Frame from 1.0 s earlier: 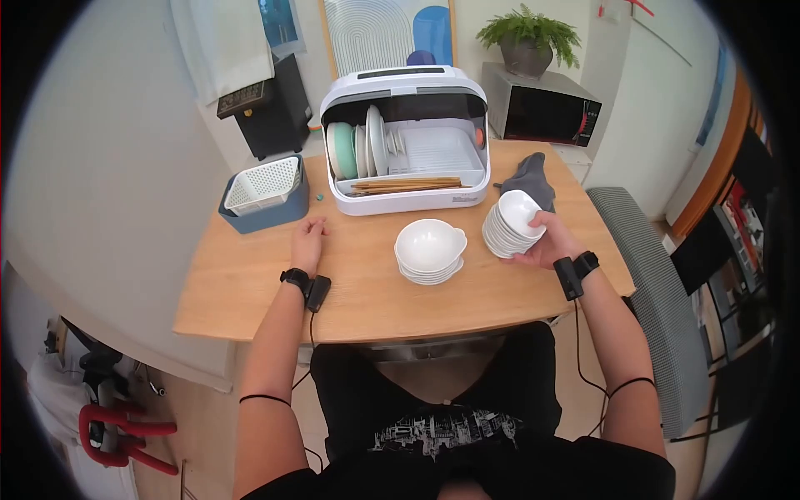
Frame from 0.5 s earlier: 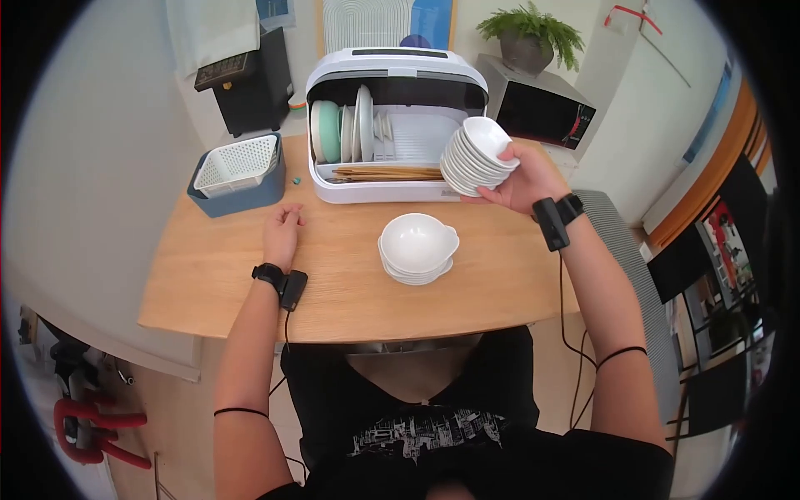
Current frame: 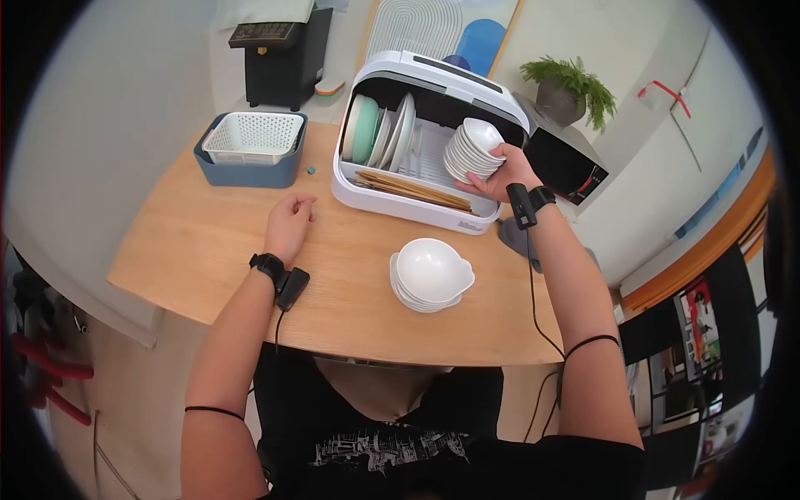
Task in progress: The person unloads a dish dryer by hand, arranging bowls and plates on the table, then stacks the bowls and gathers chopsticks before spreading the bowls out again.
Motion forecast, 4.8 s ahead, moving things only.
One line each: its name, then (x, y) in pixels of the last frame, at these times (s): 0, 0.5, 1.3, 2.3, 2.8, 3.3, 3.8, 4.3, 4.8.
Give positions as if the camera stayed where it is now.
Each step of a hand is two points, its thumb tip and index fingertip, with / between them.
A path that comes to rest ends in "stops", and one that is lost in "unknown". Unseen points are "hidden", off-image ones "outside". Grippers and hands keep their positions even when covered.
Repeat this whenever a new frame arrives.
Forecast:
stack of small white dishes: (472, 151) (458, 142) (473, 147) stops
white bowl with tab handle: (431, 270) (431, 270) (431, 270) (431, 270) (420, 271) (507, 266) (492, 289) (508, 291) (508, 291)
white bowl with tab handle: hidden hidden hidden hidden hidden (428, 269) (428, 269) (444, 272) (393, 221)
left hand: (310, 201)/(315, 201) (309, 202)/(315, 201) (312, 204)/(317, 205) (317, 204)/(321, 204) (316, 205)/(319, 204) (316, 205)/(319, 203) (316, 204)/(319, 204) (454, 297)/(460, 242) (404, 251)/(403, 195)
right hand: (490, 151)/(470, 148) (466, 141)/(457, 149) (480, 137)/(471, 151) (425, 307)/(419, 228) (412, 319)/(395, 243) (485, 295)/(492, 238) (485, 291)/(495, 252) (552, 256)/(539, 252) (548, 256)/(536, 253)

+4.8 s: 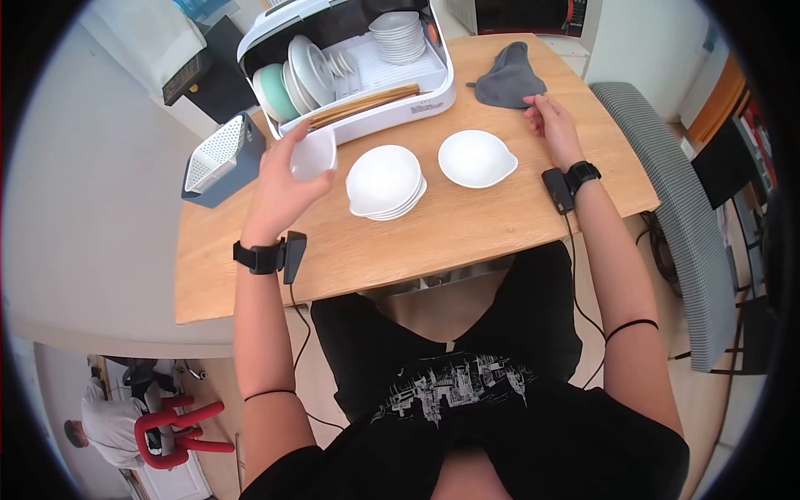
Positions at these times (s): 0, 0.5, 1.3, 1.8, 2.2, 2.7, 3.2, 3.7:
white bowl with tab handle: (311, 155) (314, 198) (309, 199) stops
white bowl with tab handle: (382, 179) (382, 179) (373, 160) (259, 216) stops
white bowl with tab handle: hidden hidden (388, 181) (388, 181) (388, 181) (391, 173) (356, 230) (366, 235)
left hand: (332, 175)/(308, 128) (333, 208)/(311, 160) (375, 201)/(374, 120) (277, 232)/(249, 189) (333, 214)/(315, 149) (389, 216)/(403, 135) (355, 270)/(371, 183) (366, 279)/(376, 202)
right hand: (538, 97)/(524, 100) (535, 98)/(522, 101) (535, 99)/(522, 102) (534, 98)/(521, 101) (535, 99)/(522, 101) (534, 98)/(521, 103) (531, 97)/(518, 100) (433, 187)/(419, 176)

